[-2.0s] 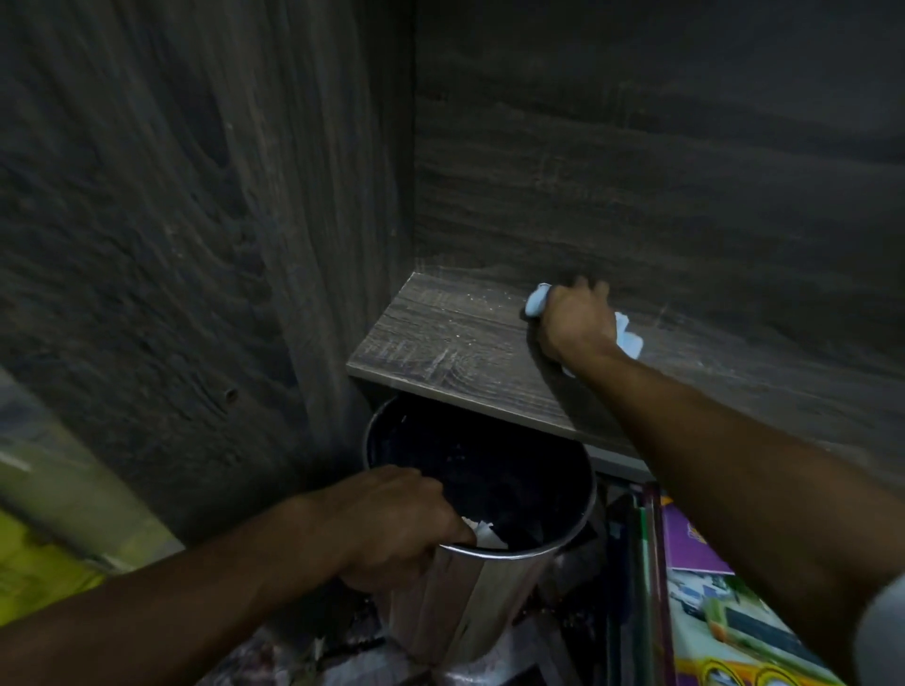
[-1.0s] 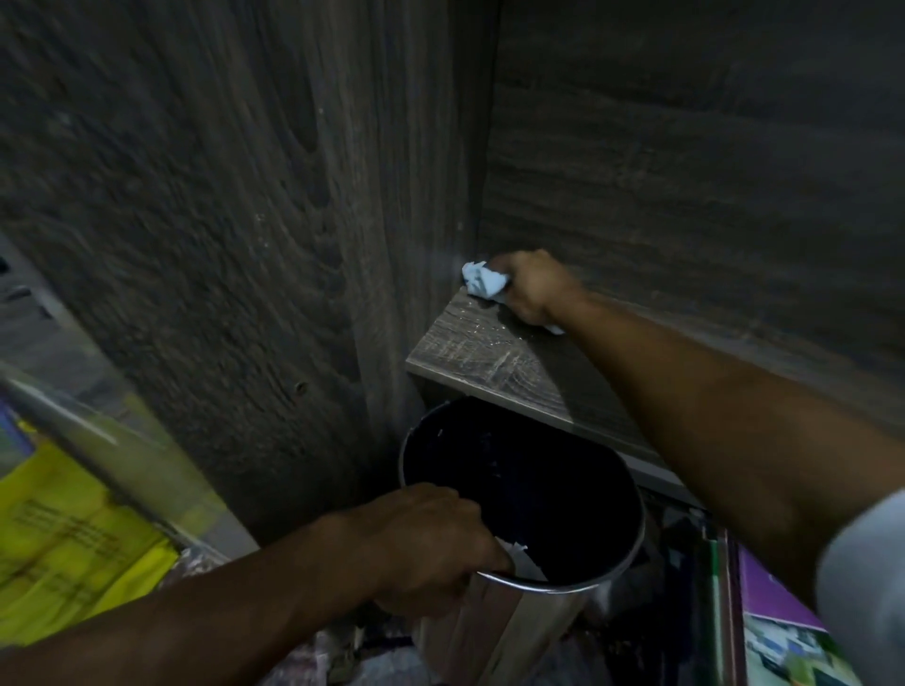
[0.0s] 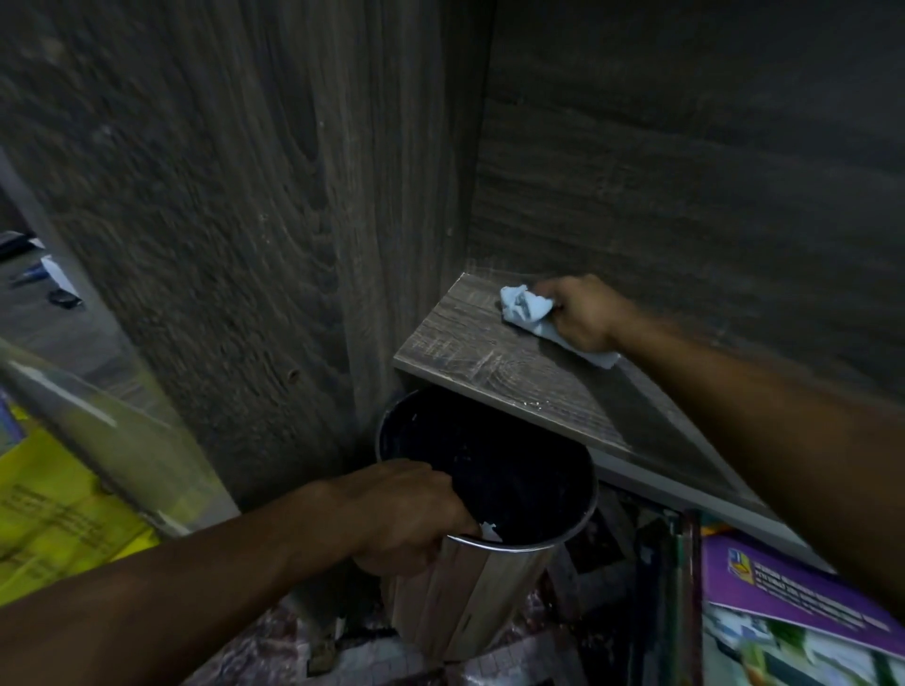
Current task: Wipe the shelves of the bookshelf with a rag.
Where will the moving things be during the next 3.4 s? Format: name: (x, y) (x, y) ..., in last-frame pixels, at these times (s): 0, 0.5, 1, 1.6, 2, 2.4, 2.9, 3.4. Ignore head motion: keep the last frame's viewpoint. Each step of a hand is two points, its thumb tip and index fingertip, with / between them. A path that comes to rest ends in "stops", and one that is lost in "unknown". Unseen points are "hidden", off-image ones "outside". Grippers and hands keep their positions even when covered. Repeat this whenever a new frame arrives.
light blue rag: (542, 320) (580, 327) (525, 361) (496, 266) (463, 304) (456, 304) (494, 318) (571, 348)
round waste bin with metal rim: (482, 509) (488, 511) (487, 508) (495, 500) (491, 500) (482, 497) (490, 496) (519, 536)
left hand: (442, 530)/(456, 529) (447, 532)/(463, 529) (445, 526)/(468, 522) (459, 520)/(474, 517) (454, 518)/(473, 516) (451, 514)/(466, 512) (455, 518)/(481, 512) (480, 558)/(510, 551)
right hand: (538, 319)/(522, 308) (568, 302)/(549, 294) (522, 334)/(507, 341) (504, 284)/(495, 267) (459, 308)/(444, 305) (458, 311)/(439, 298) (490, 319)/(482, 310) (569, 350)/(552, 333)

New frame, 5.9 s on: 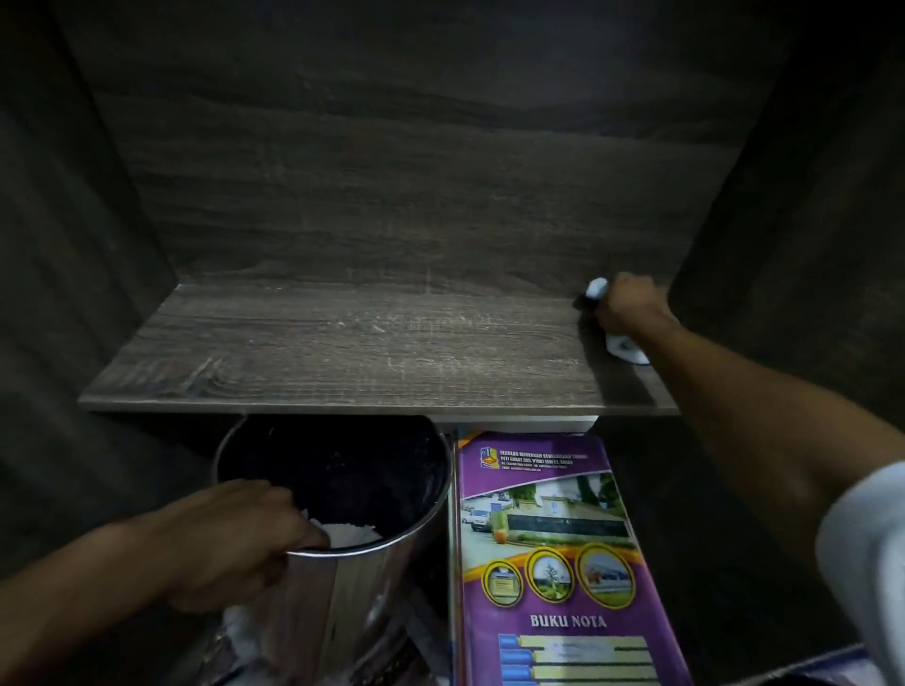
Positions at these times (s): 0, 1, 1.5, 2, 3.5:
light blue rag: (615, 325) (440, 336) (400, 264) (251, 352) (209, 337)
round waste bin with metal rim: (331, 526) (335, 524) (296, 542) (265, 532) (217, 539)
left hand: (299, 558)/(314, 542) (297, 548)/(317, 535) (254, 566)/(279, 554) (219, 566)/(250, 554) (179, 580)/(199, 568)
right hand: (611, 313)/(622, 300) (420, 320)/(425, 307) (406, 268)/(399, 260) (234, 344)/(224, 335) (196, 315)/(159, 327)

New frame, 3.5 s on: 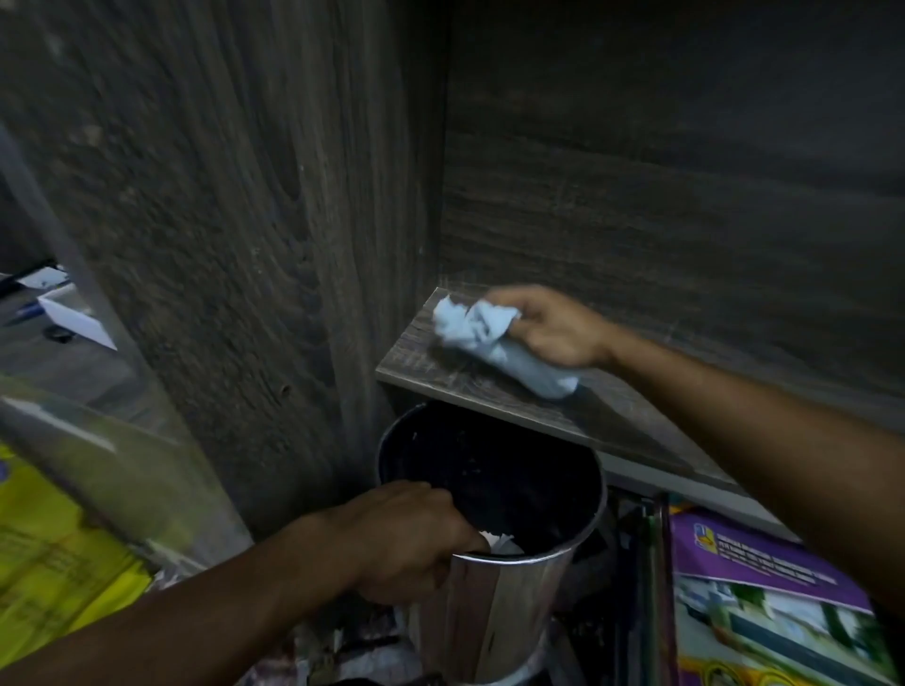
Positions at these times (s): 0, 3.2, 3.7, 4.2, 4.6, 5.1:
light blue rag: (498, 345) (844, 436) outside (815, 418) (703, 338) (602, 351)
round waste bin with metal rim: (489, 529) hidden (608, 560) (561, 535) (548, 541) (527, 531)
right hand: (491, 323)/(465, 328) (819, 400)/(838, 395) outside (778, 379)/(813, 372) (671, 298)/(680, 315) (583, 328)/(589, 331)

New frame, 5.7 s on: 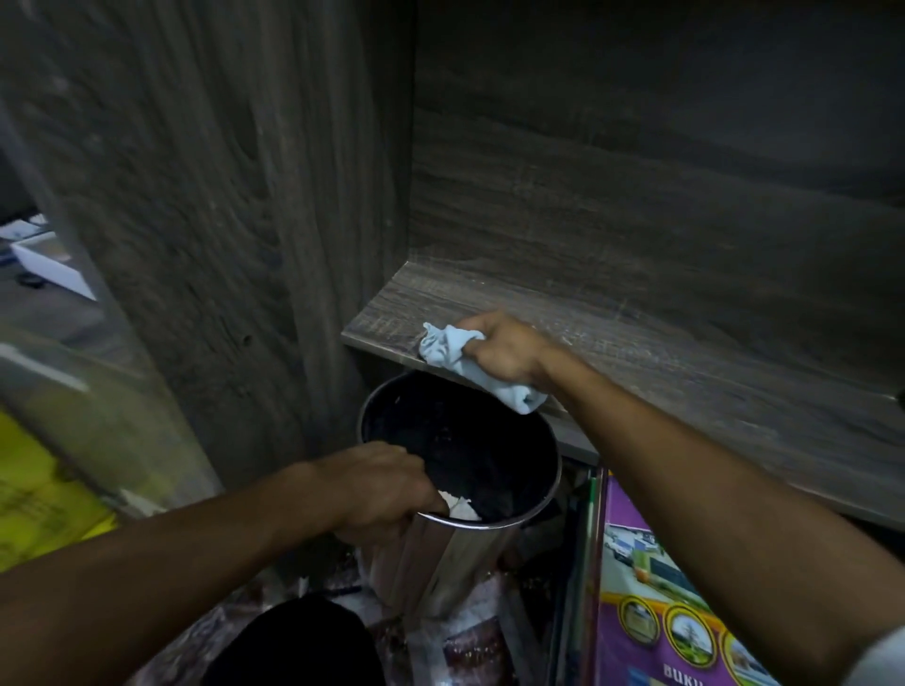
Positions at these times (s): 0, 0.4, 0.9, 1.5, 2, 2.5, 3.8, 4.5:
light blue rag: (472, 366) (511, 339) (505, 355) (408, 334) (419, 270) (415, 277) (700, 362) (687, 395)
round waste bin with metal rim: (452, 487) (444, 497) (427, 487) (420, 477) (428, 471) (436, 472) (500, 510) (502, 514)
left hand: (416, 507)/(435, 505) (400, 518)/(421, 515) (386, 514)/(410, 513) (375, 506)/(403, 504) (397, 497)/(416, 496) (393, 504)/(420, 497) (467, 522)/(485, 518) (450, 541)/(471, 535)
right hand: (456, 342)/(444, 353) (508, 314)/(483, 308) (493, 333)/(482, 331) (407, 331)/(390, 323) (406, 287)/(384, 291) (433, 280)/(419, 282) (699, 329)/(697, 321) (652, 373)/(663, 350)

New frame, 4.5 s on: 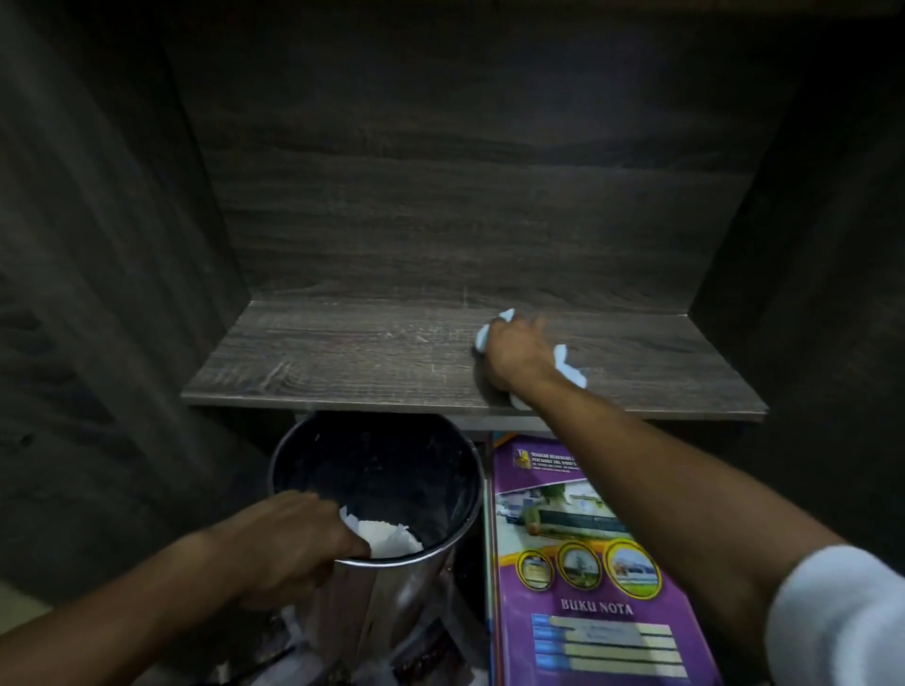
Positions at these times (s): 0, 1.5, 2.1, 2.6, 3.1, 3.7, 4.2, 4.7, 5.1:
light blue rag: (530, 359) (610, 332) (396, 353) (360, 397) (380, 390) (450, 432) (459, 456) (475, 462) (500, 471)
round waste bin with metal rim: (376, 523) (358, 526) (339, 528) (326, 536) (343, 535) (371, 524) (371, 530) (375, 574) (375, 574)
left hand: (324, 570)/(350, 555) (332, 558)/(355, 552) (313, 559)/(341, 548) (302, 564)/(329, 554) (323, 572)/(350, 557) (393, 596)/(390, 575) (386, 591)/(389, 580) (363, 502)/(378, 496) (496, 478)/(462, 405)
right hand: (497, 349)/(504, 326) (585, 294)/(605, 296) (368, 341)/(370, 338) (342, 378)/(324, 385) (376, 353)/(353, 356) (461, 402)/(447, 391) (471, 429)/(458, 416) (485, 432)/(471, 411) (501, 434)/(488, 412)

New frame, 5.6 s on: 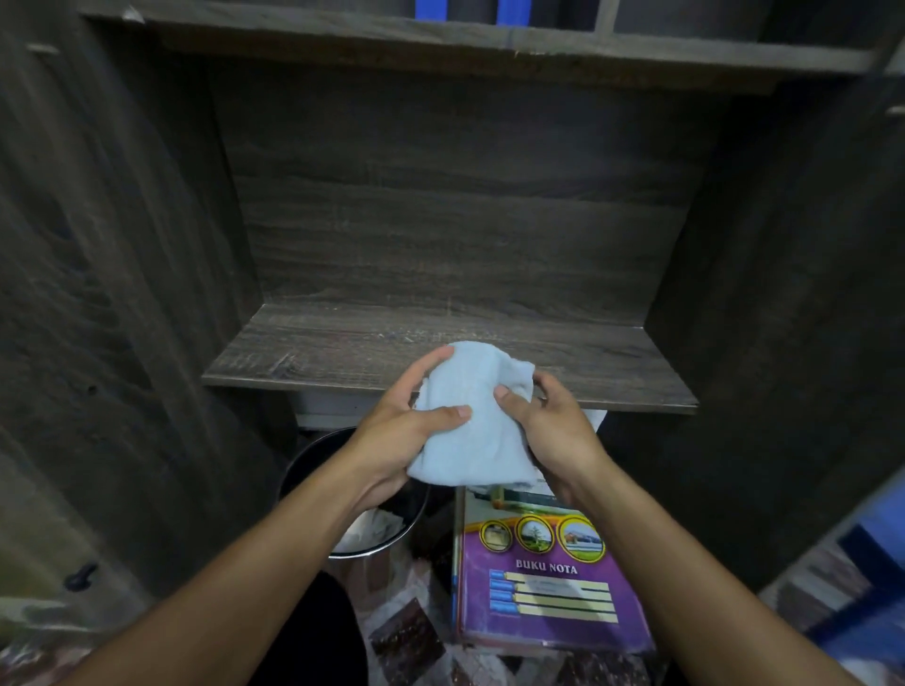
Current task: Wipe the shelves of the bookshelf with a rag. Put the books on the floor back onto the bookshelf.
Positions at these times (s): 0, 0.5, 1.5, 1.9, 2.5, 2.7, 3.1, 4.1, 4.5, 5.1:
light blue rag: (474, 416) (534, 353) outside outside (718, 28) (718, 28) (736, 15) (773, 1) hidden hidden
left hand: (470, 409)/(459, 351) (528, 344)/(527, 304) outside outside outside/(669, 7) outside/(669, 5) outside (639, 298)/(623, 195) (558, 450)/(539, 375) (511, 528)/(475, 487)
right hand: (495, 384)/(501, 370) (573, 347)/(563, 312) outside outside/(740, 11) (742, 21)/(742, 49) (748, 16)/(752, 33) outside/(770, 3) (664, 324)/(691, 202) (597, 481)/(625, 385) (564, 540)/(594, 496)

